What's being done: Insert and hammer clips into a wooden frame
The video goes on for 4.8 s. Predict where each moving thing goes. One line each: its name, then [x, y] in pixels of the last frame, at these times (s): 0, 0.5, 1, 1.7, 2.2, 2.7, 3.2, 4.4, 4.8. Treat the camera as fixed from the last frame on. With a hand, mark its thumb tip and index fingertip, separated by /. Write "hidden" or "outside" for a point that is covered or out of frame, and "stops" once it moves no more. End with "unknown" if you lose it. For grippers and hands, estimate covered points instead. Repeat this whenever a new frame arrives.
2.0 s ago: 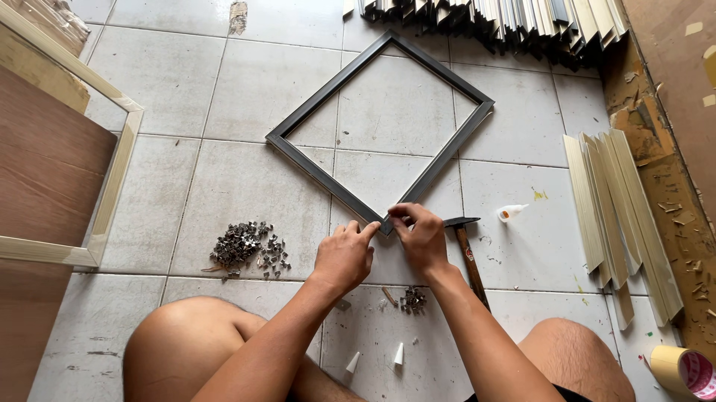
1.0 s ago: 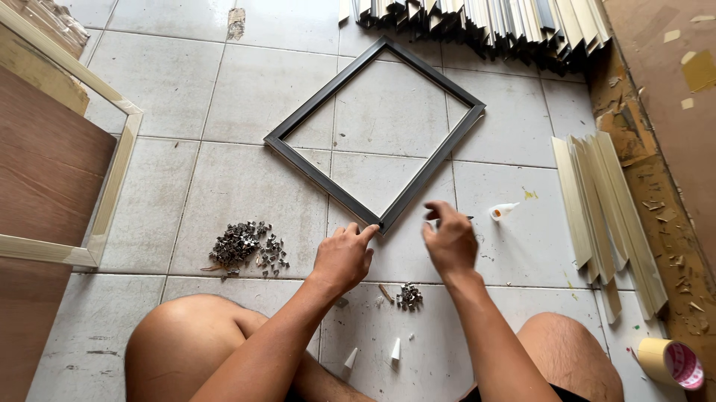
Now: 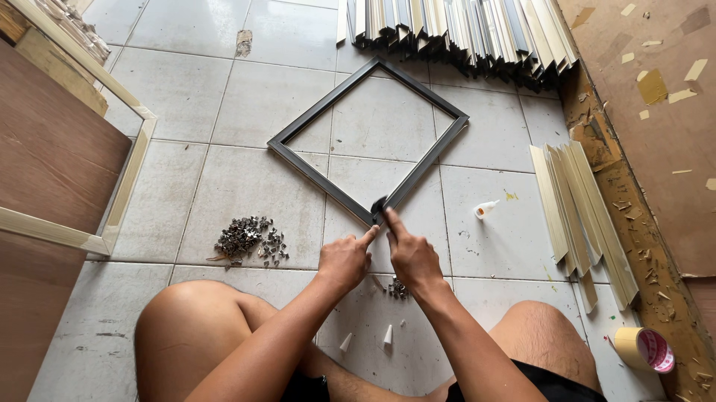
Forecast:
hammer with wooden handle: [394, 229] [394, 233] [436, 244] stops
left hand: [367, 255]/[375, 229] [366, 254]/[375, 230] [365, 245]/[374, 229] [366, 241]/[371, 238] [365, 244]/[369, 222] [366, 248]/[369, 222] [367, 246]/[370, 223] [362, 245]/[360, 204] [365, 245]/[360, 202]
right hand: [390, 232]/[387, 206] [390, 237]/[387, 218] [431, 233]/[433, 237] [392, 271]/[399, 273] [396, 250]/[393, 242] [390, 257]/[386, 253] [403, 256]/[394, 236] [381, 220]/[378, 197] [379, 221]/[377, 193]

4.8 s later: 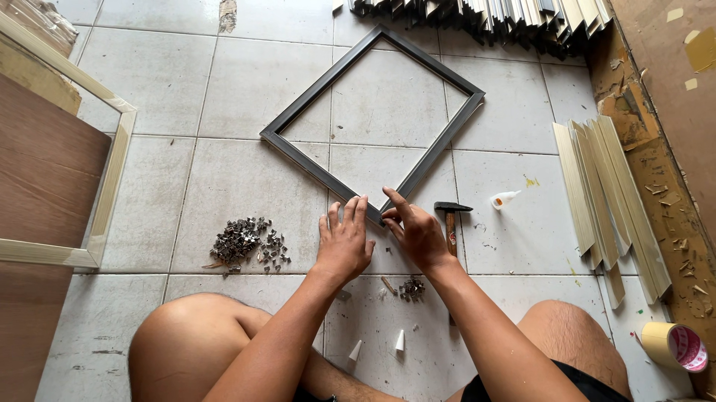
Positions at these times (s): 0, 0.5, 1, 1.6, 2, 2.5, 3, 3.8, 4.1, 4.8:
hammer with wooden handle: [452, 240] [452, 240] [452, 240] [452, 240] [452, 240] [452, 240] [452, 240] [408, 254] [410, 252] [405, 261]
small metal clip: [384, 220] [380, 214] [383, 211] [387, 206] [383, 217] [382, 216] [381, 218] hidden hidden hidden
left hand: [371, 245]/[364, 198] [370, 244]/[363, 198] [369, 240]/[361, 203] [372, 246]/[370, 214] [371, 248]/[373, 215] [372, 249]/[373, 215] [371, 248]/[373, 216] [366, 255]/[369, 220] [365, 253]/[370, 221] [359, 252]/[369, 221]
right hand: [386, 219]/[383, 189] [380, 217]/[378, 213] [390, 207]/[386, 200] [389, 206]/[384, 201] [386, 217]/[383, 213] [385, 218]/[383, 215] [391, 212]/[389, 201] [408, 254]/[412, 219] [408, 246]/[405, 212] [399, 252]/[400, 215]

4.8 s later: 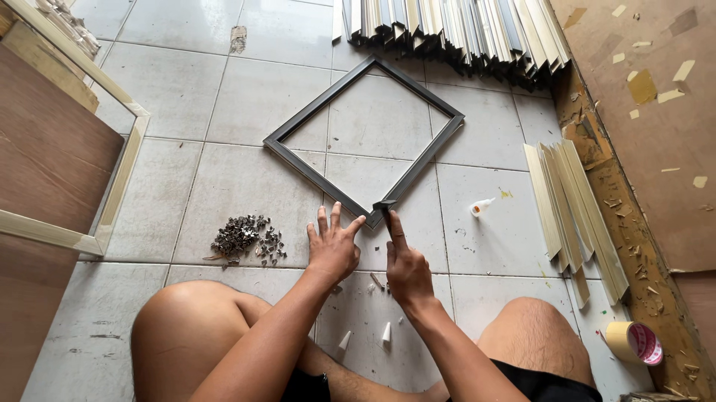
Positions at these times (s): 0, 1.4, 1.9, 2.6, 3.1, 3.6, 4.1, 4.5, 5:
dark gray picture frame: [365, 140] [369, 140] [337, 133] [341, 133] stops
hammer with wooden handle: [395, 231] [421, 280] [421, 280] [421, 280] [421, 280] [421, 280] [421, 280] [421, 280] [416, 227]
small metal clip: hidden hidden hidden [380, 239] [382, 212] [376, 210] [373, 213] [373, 214] hidden
left hand: [351, 250]/[361, 221] [330, 172]/[322, 169] [342, 181]/[333, 177] [366, 205]/[358, 228] [363, 258]/[367, 221] [370, 262]/[372, 223] [367, 265]/[372, 223] [370, 261]/[373, 222] [375, 256]/[372, 228]
right hand: [389, 244]/[390, 212] [428, 186]/[417, 184] [401, 204]/[401, 213] [384, 242]/[381, 237] [383, 212]/[385, 203] [380, 211]/[372, 201] [379, 214]/[377, 183] [403, 224]/[408, 211] [412, 229]/[415, 204]

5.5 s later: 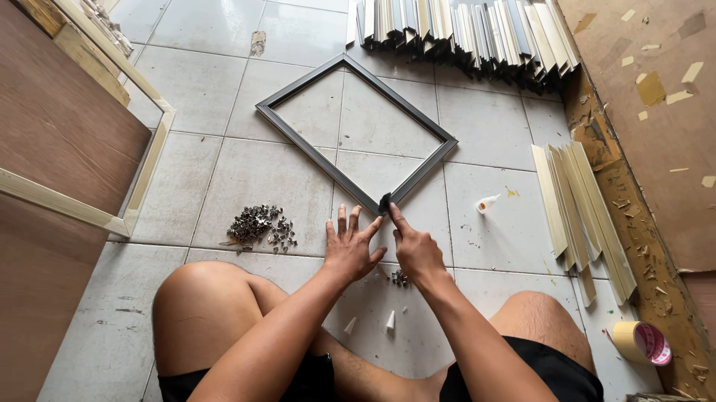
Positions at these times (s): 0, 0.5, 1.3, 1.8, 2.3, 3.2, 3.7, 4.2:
hammer with wooden handle: [398, 227] [396, 230] [437, 223] stops
small metal clip: hidden hidden hidden [394, 237] [387, 200] [383, 211] stops
left hand: [385, 249]/[380, 220] [382, 253]/[381, 219] [381, 252]/[381, 252] [374, 231]/[376, 225] [373, 229]/[371, 204] stops
right hand: [397, 230]/[390, 203] [391, 233]/[388, 203] [397, 267]/[392, 262] [394, 238]/[401, 243] [384, 197]/[392, 201] [385, 211]/[382, 206] [386, 211]/[384, 208] [392, 208]/[393, 201]

